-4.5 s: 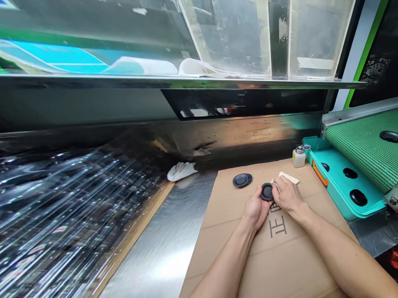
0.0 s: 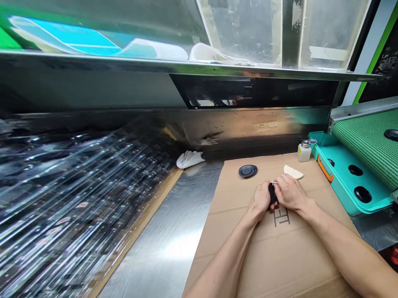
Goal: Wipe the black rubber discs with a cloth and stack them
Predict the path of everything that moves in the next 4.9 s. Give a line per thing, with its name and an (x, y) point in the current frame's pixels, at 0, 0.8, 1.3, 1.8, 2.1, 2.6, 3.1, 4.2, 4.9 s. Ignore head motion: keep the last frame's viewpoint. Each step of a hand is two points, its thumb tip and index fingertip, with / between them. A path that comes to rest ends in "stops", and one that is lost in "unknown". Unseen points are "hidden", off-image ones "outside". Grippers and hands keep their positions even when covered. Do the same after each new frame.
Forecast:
black rubber disc: (272, 193) (271, 192) (272, 191) (259, 182) (262, 181) (265, 181) (267, 181) (267, 185) (272, 185)
small white cloth: (275, 183) (272, 181) (274, 181) (288, 195) stops
cream half-round sponge pad: (293, 172) (293, 172) (293, 172) (288, 171) (288, 171) (272, 172) (276, 179) (272, 178) (277, 172)
left hand: (271, 180)/(276, 191) (270, 178)/(274, 186) (269, 178)/(275, 189) (254, 175)/(267, 175) (256, 173)/(268, 172) (260, 174)/(270, 171) (262, 173)/(271, 171) (263, 177)/(271, 175) (265, 176)/(273, 176)
right hand: (275, 183)/(275, 186) (274, 183)/(272, 186) (274, 183)/(273, 185) (286, 175)/(287, 171) (288, 175)/(286, 170) (268, 188)/(264, 181) (276, 188)/(273, 171) (272, 179)/(273, 178) (274, 176)/(279, 170)

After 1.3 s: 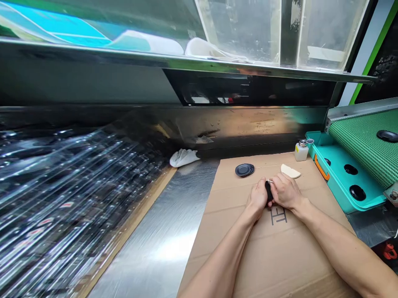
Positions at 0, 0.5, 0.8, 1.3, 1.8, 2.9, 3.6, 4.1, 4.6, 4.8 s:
black rubber disc: (269, 191) (255, 182) (259, 181) (261, 181) (263, 181) (264, 185) (269, 184) (269, 181) (264, 181) (265, 182)
small white cloth: (271, 180) (285, 194) stops
cream half-round sponge pad: (290, 171) (285, 170) (285, 171) (268, 172) (272, 178) (269, 178) (274, 172) (263, 184) (287, 170) (285, 169)
left hand: (265, 178)/(271, 189) (251, 175)/(263, 174) (253, 173)/(264, 172) (257, 174)/(267, 171) (258, 173)/(268, 171) (260, 176)/(267, 175) (261, 176)/(270, 176) (260, 176)/(270, 173) (255, 174)/(266, 173) (258, 174)/(267, 171)
right hand: (271, 183)/(269, 185) (282, 174)/(283, 171) (285, 175)/(283, 170) (264, 188)/(260, 181) (272, 187)/(270, 170) (269, 179)/(270, 178) (271, 175)/(276, 170) (266, 182)/(271, 171) (284, 169)/(287, 166) (287, 166)/(288, 165)

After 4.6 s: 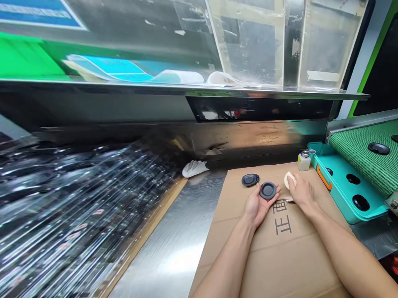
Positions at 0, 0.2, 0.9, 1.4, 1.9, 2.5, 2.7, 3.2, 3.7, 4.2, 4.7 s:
black rubber disc: (268, 190) (269, 192) (269, 192) (265, 189) (262, 189) (271, 193) (270, 192) (275, 196) (276, 196) (277, 197) (265, 193)
cream half-round sponge pad: (289, 180) (288, 178) (275, 188) (290, 179) (279, 184) (280, 183) (281, 188) (276, 183) (283, 185) (280, 184) (279, 187)
left hand: (260, 184)/(269, 183) (262, 184)/(271, 181) (279, 196)/(266, 173) (261, 182)/(265, 179) (256, 183)/(267, 181) (266, 183)/(275, 183) (277, 191)/(270, 180) (285, 203)/(276, 179) (286, 207)/(282, 182) (285, 204)/(276, 181) (260, 184)/(270, 183)
right hand: (287, 178)/(290, 176) (289, 176)/(291, 175) (277, 183)/(275, 178) (291, 177)/(293, 174) (285, 191)/(286, 195) (280, 197)/(279, 200) (284, 182)/(282, 182) (279, 192)/(276, 194) (280, 205)/(278, 210) (285, 193)/(284, 198) (284, 183)/(281, 184)

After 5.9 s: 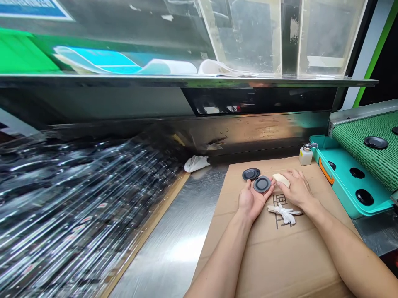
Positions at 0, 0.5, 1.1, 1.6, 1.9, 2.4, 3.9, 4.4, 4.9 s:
black rubber disc: (262, 185) (261, 182) (265, 182) (268, 183) (268, 193) (267, 190) hidden hidden (226, 242)
black rubber disc: (376, 142) (376, 142) (376, 142) (376, 142) (376, 142) (376, 142) (397, 147) (324, 177) (272, 185)
small white cloth: (284, 214) (284, 214) (284, 214) (284, 214) (284, 214) (284, 214) hidden (304, 190) (284, 181)
cream half-round sponge pad: (281, 180) (265, 187) (287, 176) (287, 177) (288, 178) (288, 177) (300, 181) (300, 181) hidden
left hand: (251, 179)/(263, 176) (255, 181)/(264, 175) (272, 182)/(261, 169) (275, 186)/(269, 175) (272, 186)/(269, 185) (272, 194)/(266, 177) (367, 150)/(355, 141) (304, 172)/(295, 162) (275, 179)/(276, 180)
right hand: (278, 185)/(280, 179) (267, 197)/(262, 192) (290, 182)/(288, 177) (289, 182)/(288, 177) (289, 182)/(288, 177) (289, 183)/(288, 177) (275, 204)/(272, 202) (279, 196)/(277, 194) (284, 179)/(285, 180)

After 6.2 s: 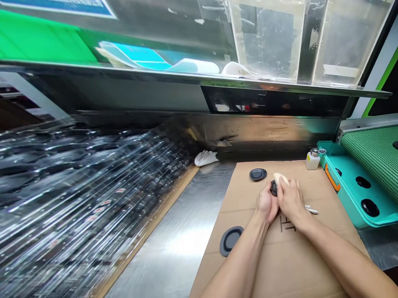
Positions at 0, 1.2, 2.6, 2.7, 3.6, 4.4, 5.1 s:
small white cloth: (310, 209) (310, 209) (310, 209) (310, 209) (310, 209) (279, 195) (288, 196)
cream half-round sponge pad: (279, 179) (282, 194) (276, 188) (283, 179) (298, 182) (305, 183) (305, 183)
right hand: (279, 191)/(277, 182) (284, 193)/(280, 183) (282, 185)/(282, 176) (282, 185)/(282, 176) (298, 178)/(303, 171) (279, 197)/(277, 197) (284, 195)/(283, 197)

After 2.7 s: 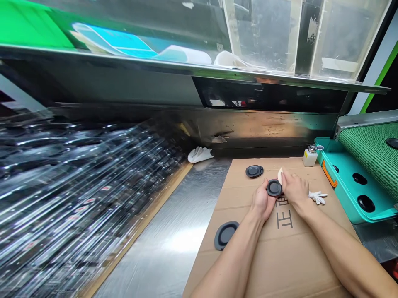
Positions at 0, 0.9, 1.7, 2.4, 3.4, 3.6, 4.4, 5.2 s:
black rubber disc: (275, 188) (274, 187) (273, 189) (273, 186) (275, 189) (276, 187) (279, 187) (283, 190)
small white cloth: (318, 197) (318, 197) (274, 191) (281, 192) (280, 181) (291, 174) (302, 166) (303, 178)
cream half-round sponge pad: (280, 175) (296, 178) (302, 180) (302, 180) (302, 180) (302, 180) (302, 180) (299, 179)
left hand: (268, 180)/(277, 178) (265, 179)/(274, 177) (269, 181)/(277, 178) (267, 179)/(276, 176) (269, 180)/(277, 177) (268, 181)/(277, 177) (292, 193)/(275, 171) (290, 192)/(283, 179)
right hand: (279, 182)/(280, 173) (296, 174)/(301, 168) (276, 193)/(274, 194) (281, 191)/(280, 193) (281, 184)/(280, 186) (292, 176)/(289, 177) (303, 169)/(301, 171) (303, 177)/(302, 179)

